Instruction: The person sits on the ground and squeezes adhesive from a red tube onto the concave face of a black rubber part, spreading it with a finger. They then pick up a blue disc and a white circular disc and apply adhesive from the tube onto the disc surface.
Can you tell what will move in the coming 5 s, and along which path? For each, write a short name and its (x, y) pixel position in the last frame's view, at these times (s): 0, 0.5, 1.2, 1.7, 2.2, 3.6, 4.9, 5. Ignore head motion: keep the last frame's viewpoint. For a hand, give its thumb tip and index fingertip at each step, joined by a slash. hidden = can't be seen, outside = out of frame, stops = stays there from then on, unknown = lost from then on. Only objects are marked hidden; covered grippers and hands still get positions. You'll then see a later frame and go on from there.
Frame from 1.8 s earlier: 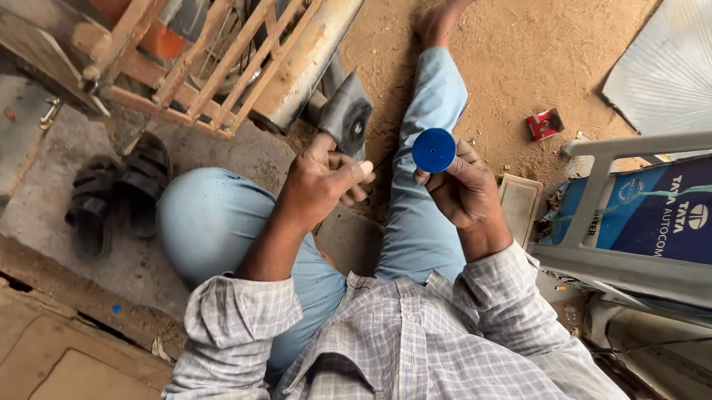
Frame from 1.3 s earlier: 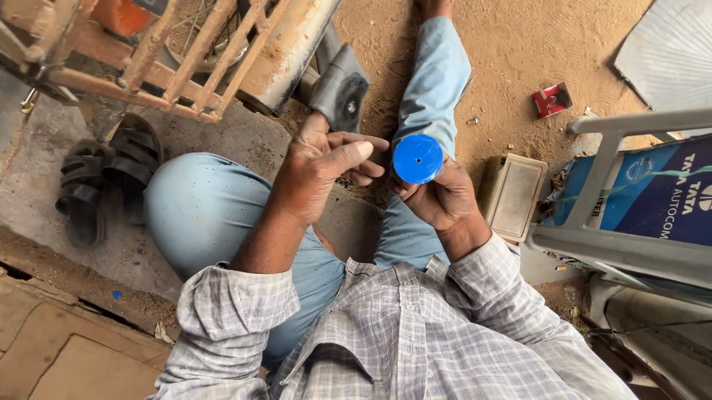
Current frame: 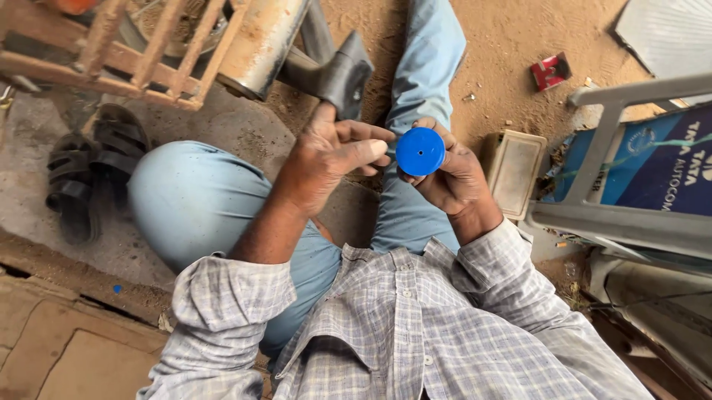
black rubber inner tube: (344, 78) (339, 76) (340, 78) (337, 77) (333, 72) (339, 83) (326, 74) (327, 76)
valve stem with pale round disc base: (419, 151) (389, 145) (387, 143) (382, 146) (382, 142) (375, 138) (388, 120) (387, 120)
blue backing film: (419, 151) (389, 145) (387, 143) (382, 146) (382, 142) (374, 138) (388, 120) (387, 120)
left hand: (377, 144)/(360, 84) (374, 143)/(354, 98) (373, 142)/(361, 105) (370, 138)/(356, 97) (371, 134)/(356, 108) (365, 136)/(348, 132) (363, 128)/(344, 110) (365, 128)/(346, 112)
right hand: (439, 150)/(418, 127) (433, 130)/(413, 129) (408, 134)/(391, 133) (397, 136)/(392, 133) (398, 132)/(393, 130) (378, 132)/(378, 135) (394, 121)/(395, 120) (394, 123)/(395, 119)

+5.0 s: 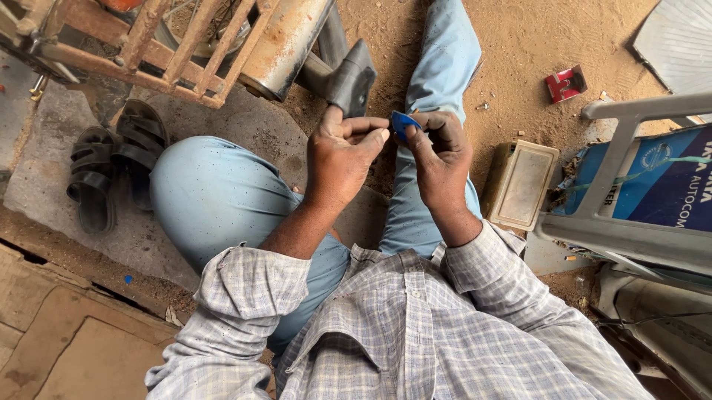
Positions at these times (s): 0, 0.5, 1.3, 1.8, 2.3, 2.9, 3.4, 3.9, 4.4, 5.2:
black rubber inner tube: (348, 80) (351, 80) (354, 80) (355, 80) (351, 75) (356, 80) (347, 75) (355, 83) (341, 73) (333, 71)
valve stem with pale round disc base: (405, 124) (392, 133) (388, 135) (386, 133) (381, 129) (391, 118) (389, 113) (398, 105) (393, 115) (386, 120)
blue backing film: (405, 124) (392, 133) (388, 135) (386, 133) (379, 128) (387, 126) (387, 115) (390, 115) (381, 115) (377, 122)
left hand: (383, 132)/(365, 116) (381, 131)/(368, 118) (378, 130)/(370, 119) (378, 128)/(371, 120) (374, 123)/(367, 115) (378, 132)/(373, 123) (379, 117)/(367, 110) (387, 128)/(376, 117) (377, 119)/(358, 89) (363, 118)/(349, 98)
right hand: (411, 128)/(413, 125) (397, 137)/(396, 132) (390, 140)/(389, 136) (389, 139)/(389, 136) (381, 138)/(384, 131) (402, 115)/(405, 115) (403, 122)/(407, 118) (414, 112)/(414, 111) (404, 131)/(413, 128) (384, 154)/(385, 146)

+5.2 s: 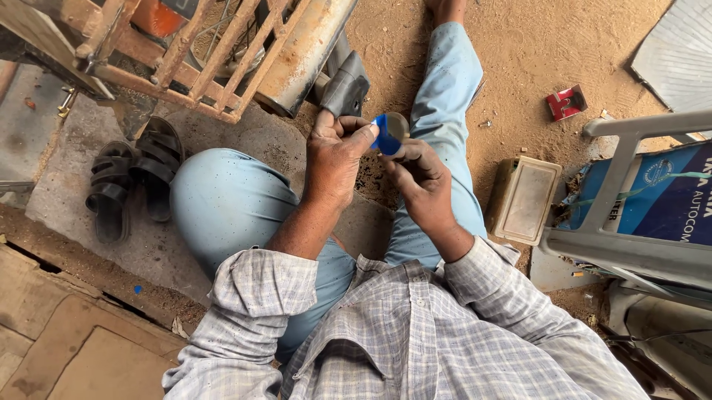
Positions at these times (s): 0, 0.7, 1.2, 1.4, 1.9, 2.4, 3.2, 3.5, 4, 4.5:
black rubber inner tube: (344, 87) (351, 92) (355, 95) (359, 96) (370, 107) (379, 91) (371, 90) (373, 94) (371, 92) (386, 86)
valve stem with pale round disc base: (393, 132) (402, 137) (432, 111) (467, 97) (463, 116) (422, 135) (402, 134) (404, 137) (402, 137) (398, 143)
blue backing film: (384, 134) (388, 139) (393, 137) (397, 146) (365, 197) (372, 194) stops
beige box with hinged lid: (526, 200) (526, 200) (526, 200) (526, 200) (526, 200) (526, 200) (529, 207) (534, 211) (554, 218) (576, 204)
left hand: (371, 130)/(358, 112) (379, 136)/(365, 116) (383, 141)/(371, 120) (386, 146)/(374, 117) (394, 155)/(384, 135) (404, 139)/(394, 121) (395, 148)/(385, 110) (395, 151)/(388, 116) (385, 136)/(383, 94) (381, 142)/(391, 98)
right hand: (391, 164)/(392, 157) (407, 148)/(408, 138) (435, 123)/(441, 111) (465, 110)/(469, 96) (461, 134)/(460, 116) (419, 151)/(413, 124) (492, 192)/(492, 191) (485, 208)/(497, 204) (547, 228)/(569, 227) (549, 216)/(557, 213)

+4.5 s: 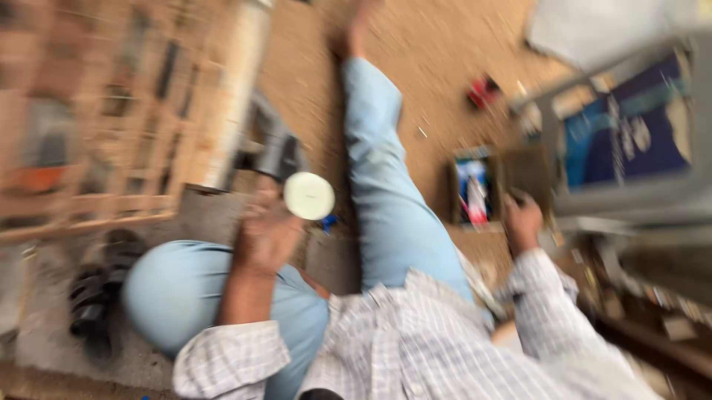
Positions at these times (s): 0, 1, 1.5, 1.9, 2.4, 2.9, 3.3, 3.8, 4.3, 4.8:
black rubber inner tube: (278, 153) (294, 163) (271, 163) (268, 168) (280, 174) (278, 180) (279, 185) (283, 178) (292, 178) (310, 180)
valve stem with pale round disc base: (308, 196) (314, 211) (297, 191) (296, 185) (307, 188) (313, 195) (315, 196) (314, 195) (315, 196) (329, 206)
beige box with hinged lid: (498, 186) (513, 213) stops
red adhesive tube: (475, 203) (481, 225) (471, 197) (355, 217) (326, 233) (311, 247) (304, 256) (303, 251) (304, 258) (311, 264)
left hand: (289, 202)/(290, 159) (300, 216)/(299, 168) (287, 203)/(281, 159) (284, 200)/(281, 168) (296, 199)/(289, 177) (293, 206)/(292, 182) (298, 208)/(294, 183) (300, 205)/(295, 176) (302, 205)/(296, 179) (315, 217)/(311, 187)
right hand: (506, 195)/(513, 189) (476, 197)/(480, 189) (483, 175)/(496, 175) (399, 167)/(403, 187) (354, 204)/(373, 219) (325, 256)/(337, 236) (323, 281)/(309, 259) (320, 280)/(307, 266) (344, 268)/(334, 250) (332, 273)/(317, 238)

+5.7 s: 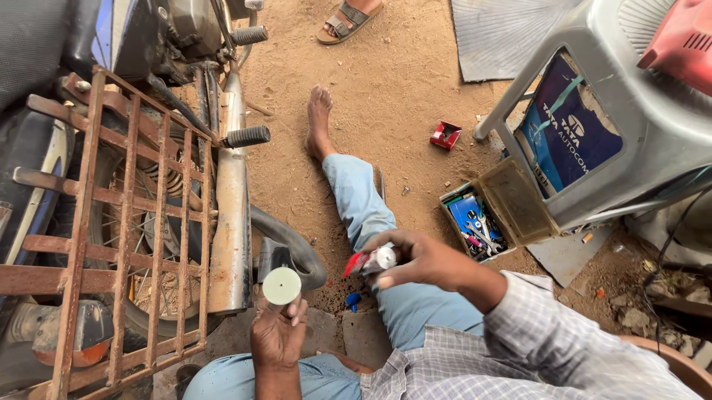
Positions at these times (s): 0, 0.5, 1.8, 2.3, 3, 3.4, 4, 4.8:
black rubber inner tube: (276, 256) (279, 255) (277, 256) (266, 259) (258, 266) stops
valve stem with pale round disc base: (281, 286) (291, 285) (297, 284) (297, 278) (293, 280) (289, 276) (295, 270) (294, 271)
red adhesive tube: (368, 262) (390, 226) (374, 225) (362, 219) (343, 215) (312, 212) (287, 219) (281, 220)
left hand: (277, 296)/(279, 276) (284, 294)/(286, 269) (287, 294)/(285, 263) (282, 289)/(281, 259) (279, 292)/(277, 261) (271, 289)/(262, 255) (273, 286)/(277, 259) (273, 288)/(269, 255)
right hand: (382, 285)/(365, 256) (401, 224)/(395, 215) (381, 217)/(389, 234) (371, 211)/(383, 228) (352, 203)/(354, 218) (321, 204)/(320, 217) (291, 220)/(302, 223) (282, 228)/(295, 227)

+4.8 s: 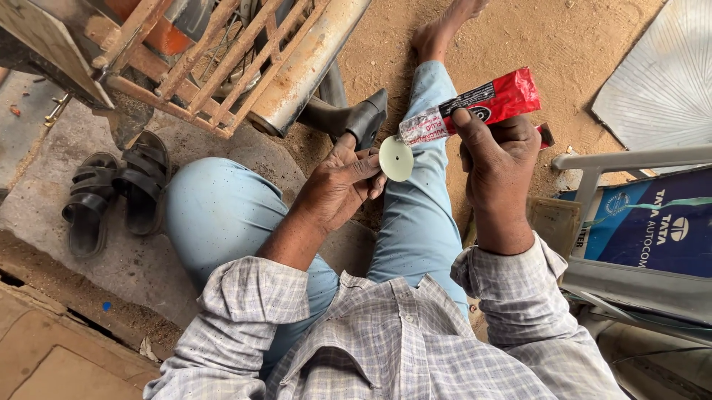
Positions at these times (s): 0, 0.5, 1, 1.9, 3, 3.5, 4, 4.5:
red adhesive tube: (469, 108) (478, 113) (482, 128) (463, 130) (462, 108) (470, 101) (471, 109) (466, 119)
left hand: (376, 157)/(375, 121) (372, 153)/(374, 124) (369, 148)/(367, 108) (374, 148)/(377, 124) (376, 154)/(369, 148) (376, 154)/(373, 113) (371, 148)/(367, 108) (368, 149)/(370, 114)
right hand: (464, 115)/(470, 126) (475, 118)/(481, 125) (474, 134)/(480, 140) (452, 137)/(459, 151) (455, 117)/(457, 116) (462, 107)/(472, 116) (465, 115)/(473, 123) (455, 128)/(460, 131)

